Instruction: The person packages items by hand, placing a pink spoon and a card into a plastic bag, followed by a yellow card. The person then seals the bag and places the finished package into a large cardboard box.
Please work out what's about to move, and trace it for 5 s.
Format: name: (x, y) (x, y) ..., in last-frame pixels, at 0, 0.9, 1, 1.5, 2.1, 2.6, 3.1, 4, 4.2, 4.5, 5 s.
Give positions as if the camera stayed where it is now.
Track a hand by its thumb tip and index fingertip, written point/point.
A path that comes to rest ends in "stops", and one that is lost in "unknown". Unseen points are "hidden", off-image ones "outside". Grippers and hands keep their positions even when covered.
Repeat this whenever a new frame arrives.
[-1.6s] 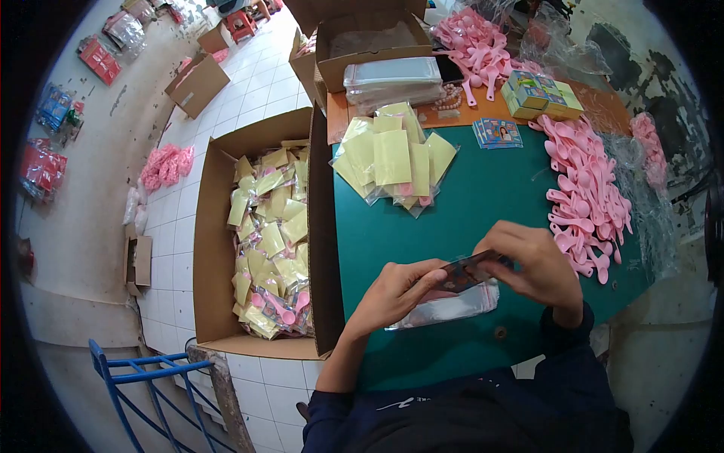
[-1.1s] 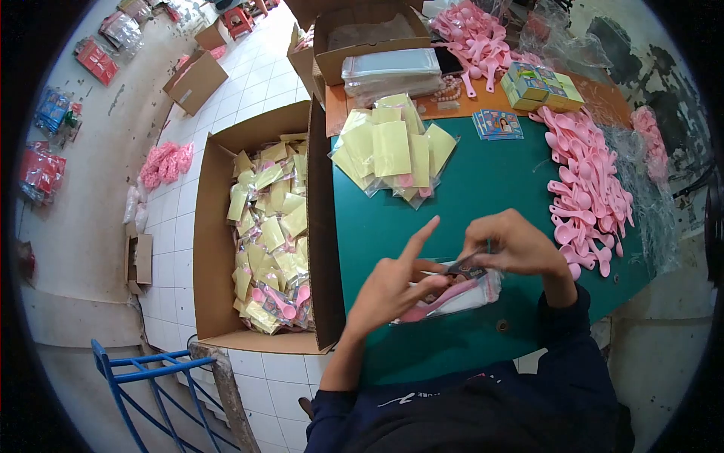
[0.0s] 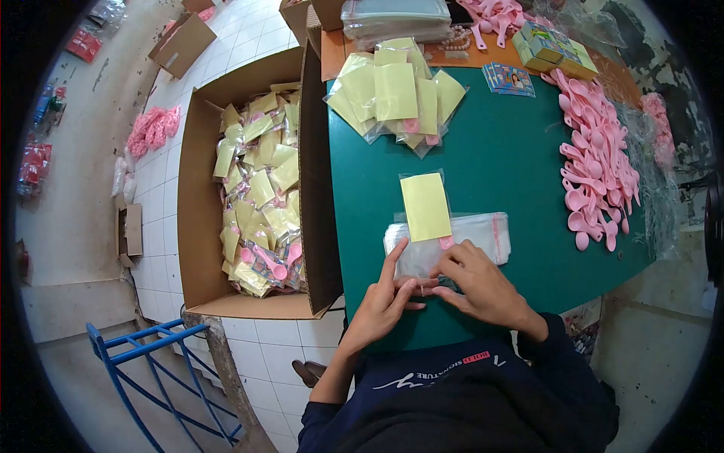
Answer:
clear plastic bag with pink spoon: (427, 224) (421, 236) (423, 236) (431, 238) (427, 228) (423, 196) (350, 137) stops
picture card with yellow back: (425, 206) (420, 217) (420, 215) (426, 223) (426, 219) (421, 189) (347, 132) stops
pink plastic spoon: hidden hidden hidden hidden hidden hidden hidden (530, 218) (522, 211) (499, 228) (451, 242)
left hand: (412, 279)/(403, 240) (412, 272)/(422, 268) (414, 270)/(425, 266) (425, 282)/(420, 268) (422, 265)/(412, 249) (418, 239)/(413, 199) (464, 232)/(465, 209) (460, 231)/(449, 213) (459, 238)/(449, 209) (462, 240)/(460, 206) (443, 219)/(461, 228)
right hand: (440, 293)/(439, 276) (631, 166)/(633, 155) (591, 193)/(601, 168) (463, 271)/(464, 264) (460, 241)/(463, 244) (465, 224)/(463, 191) (574, 172)/(590, 155) (561, 203)/(562, 188) (555, 201)/(559, 185) (526, 207)/(536, 180) (523, 82)/(508, 90)

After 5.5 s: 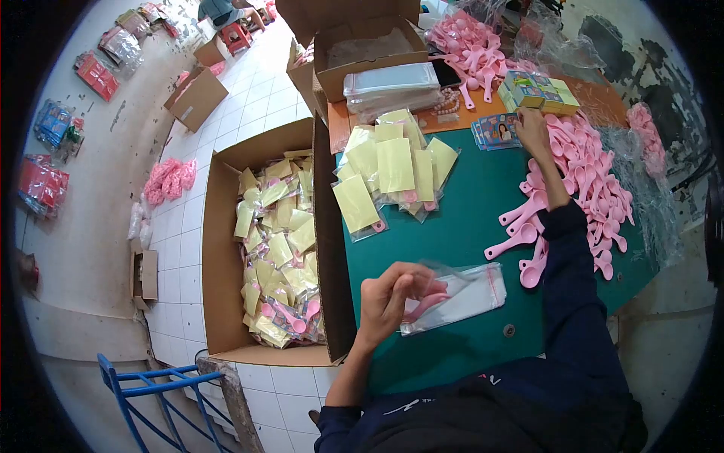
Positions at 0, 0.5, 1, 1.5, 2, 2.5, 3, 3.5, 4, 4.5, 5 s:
clear plastic bag: (430, 292) (424, 283) (427, 282) (444, 294) (439, 285) (446, 285) (445, 286) (449, 296) (425, 272) (427, 280) (415, 279)
pink plastic spoon: (425, 305) (421, 297) (424, 295) (437, 308) (429, 299) (435, 296) (447, 297) (454, 307) (436, 287) (432, 290) (429, 293)
picture card with yellow back: (505, 130) (465, 252) (465, 251) (458, 284) (466, 269) (458, 278) (443, 278) (443, 290) (422, 256) (425, 267) (410, 264)
left hand: (409, 274)/(425, 274) (412, 255)/(427, 261) (417, 256)/(429, 260) (443, 276)/(447, 263) (437, 265)/(436, 260) (444, 261)/(442, 259) (423, 300)/(414, 256) (422, 310)/(407, 263) (410, 323)/(397, 290) (422, 335)/(409, 288) (412, 314)/(405, 278)
right hand: (518, 120)/(521, 114) (492, 230)/(485, 220) (493, 229)/(488, 220) (477, 274)/(474, 260) (486, 252)/(485, 244) (467, 274)/(475, 261) (463, 271)/(463, 261) (470, 286)/(483, 283) (445, 333)/(442, 310) (434, 338)/(435, 324) (460, 366)/(461, 357)

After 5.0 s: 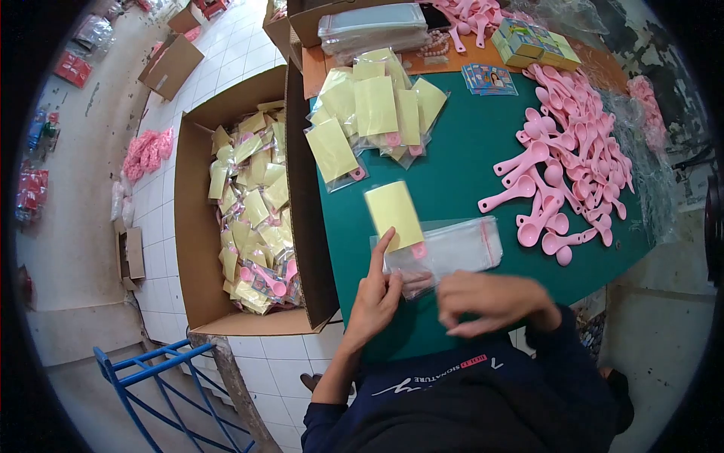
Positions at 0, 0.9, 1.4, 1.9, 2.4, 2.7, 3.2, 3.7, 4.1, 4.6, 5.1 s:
clear plastic bag: (399, 233) (397, 242) (397, 248) (403, 252) (393, 246) (398, 254) (401, 246) (396, 244) (395, 246) (393, 251) (404, 89)
pink plastic spoon: (416, 249) (423, 253) (416, 260) (424, 274) (406, 271) (418, 277) (428, 277) (425, 276) (423, 279) (420, 283) hidden
picture card with yellow back: (394, 215) (390, 229) (387, 231) (397, 240) (393, 230) (396, 236) (398, 240) (393, 239) (392, 241) (391, 245) (400, 86)
left hand: (397, 274)/(388, 232) (409, 281)/(402, 235) (400, 283)/(418, 262) (391, 304)/(411, 288) (394, 299)/(386, 288) (397, 296)/(386, 285) (405, 297)/(399, 291) (400, 294)/(389, 288) (397, 295)/(387, 287) (394, 297)/(380, 269) (383, 292)/(361, 253)
right hand: (454, 336)/(455, 327) (429, 307)/(425, 294) (607, 130)/(609, 124) (441, 293)/(438, 283) (426, 302)/(422, 280) (425, 296)/(426, 286) (435, 273)/(435, 268) (433, 271)/(436, 265) (431, 276)/(424, 254) (428, 278)/(420, 256) (429, 181)/(431, 137)

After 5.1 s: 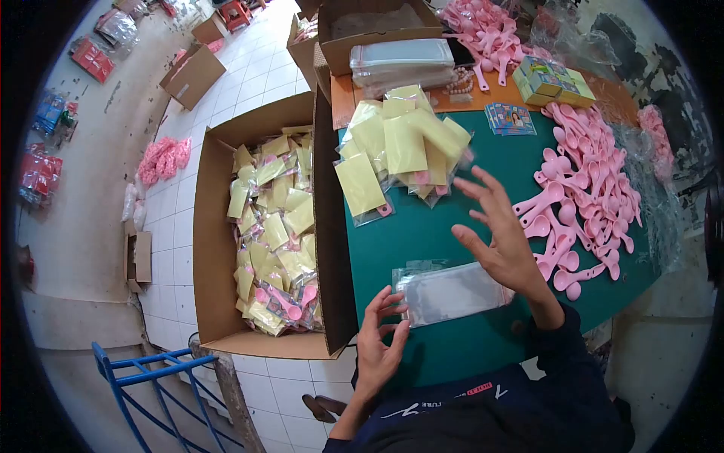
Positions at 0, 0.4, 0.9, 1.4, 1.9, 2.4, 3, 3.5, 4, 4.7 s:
clear plastic bag: (440, 136) (468, 149) hidden hidden hidden hidden hidden hidden hidden hidden
picture card with yellow back: (437, 133) (465, 144) hidden hidden hidden hidden hidden hidden hidden hidden
pile of yellow packets: (402, 145) (402, 145) (398, 140) (415, 139) (356, 174) (267, 225) stops
pink plastic spoon: hidden hidden hidden hidden hidden hidden (522, 237) (522, 237) (530, 201) (515, 251)
left hand: (405, 324)/(386, 287) (395, 290)/(360, 241) (381, 131)/(348, 128) (406, 113)/(377, 107) (327, 143)/(328, 138) (228, 258)/(218, 250) (376, 334)/(346, 297) (432, 309)/(415, 272) (472, 273)/(474, 251) (470, 263)/(467, 258)
right hand: (458, 225)/(462, 183) (463, 234)/(475, 190) (393, 141)/(437, 91) (412, 117)/(422, 94) (349, 140)/(355, 107) (369, 171)/(371, 149) (526, 244)/(542, 207) (542, 185)/(550, 161) (534, 208)/(519, 195) (528, 226)/(520, 216)

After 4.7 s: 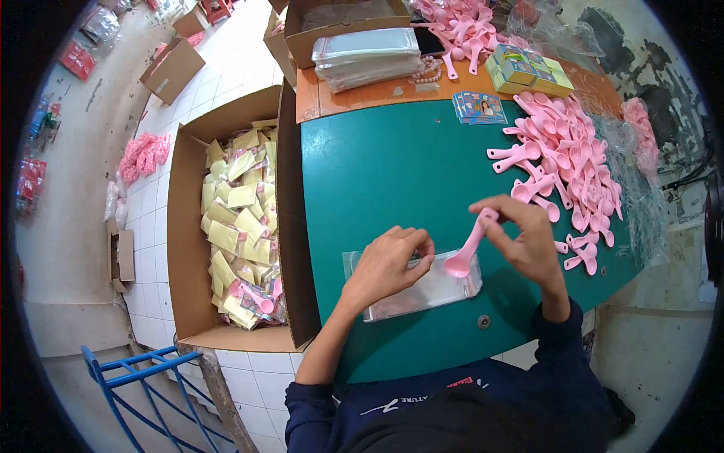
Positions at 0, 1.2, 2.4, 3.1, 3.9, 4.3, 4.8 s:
clear plastic bag: (416, 281) (406, 139) (371, 150) (379, 169) (413, 147) (420, 146) (408, 164)
pink plastic spoon: (469, 246) (419, 110) (356, 183) (367, 189) (401, 166) (418, 162) (422, 176)
picture card with yellow back: (484, 109) hidden (490, 105) (425, 134) (405, 136) (407, 137) (399, 146)
left hand: (429, 257)/(425, 251) (394, 128)/(389, 107) (353, 121)/(375, 133) (382, 132)/(397, 147) (374, 167)/(374, 130) (374, 180)/(374, 115) (383, 179)/(362, 163)
right hand: (486, 220)/(477, 208) (441, 82)/(439, 71) (508, 98)/(514, 92) (445, 123)/(451, 108) (439, 134)/(443, 125) (442, 133)/(446, 123) (415, 173)/(403, 160)

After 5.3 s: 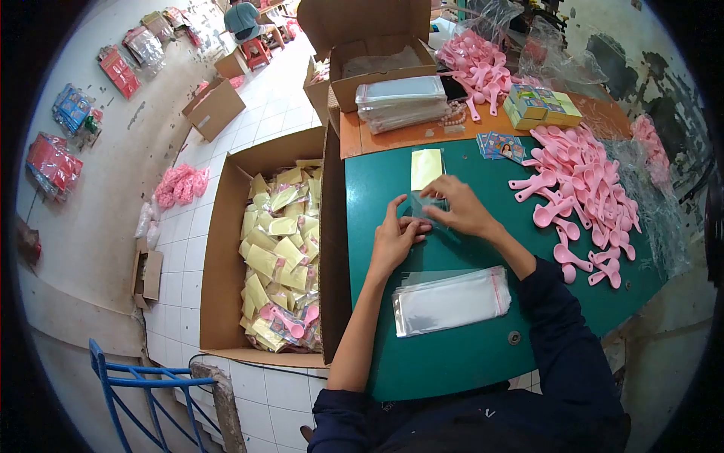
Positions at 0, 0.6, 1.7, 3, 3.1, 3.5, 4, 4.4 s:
clear plastic bag: (428, 187) (427, 190) (428, 184) (419, 179) (418, 180) (439, 158) (449, 156) (428, 150)
picture card with yellow back: (427, 169) (424, 177) (425, 170) (417, 174) (417, 176) (435, 157) (445, 155) (425, 149)
left hand: (416, 219)/(405, 197) (414, 210)/(403, 192) (415, 207)/(418, 196) (413, 199)/(403, 181) (413, 202)/(408, 185) (421, 201)/(417, 176) (455, 185)/(444, 163) (475, 279)/(474, 260)
right hand: (427, 210)/(425, 198) (425, 230)/(429, 222) (445, 199)/(449, 192) (441, 190)/(434, 174) (443, 190)/(435, 176) (482, 165)/(470, 150) (514, 183)/(515, 175) (519, 183)/(518, 174)

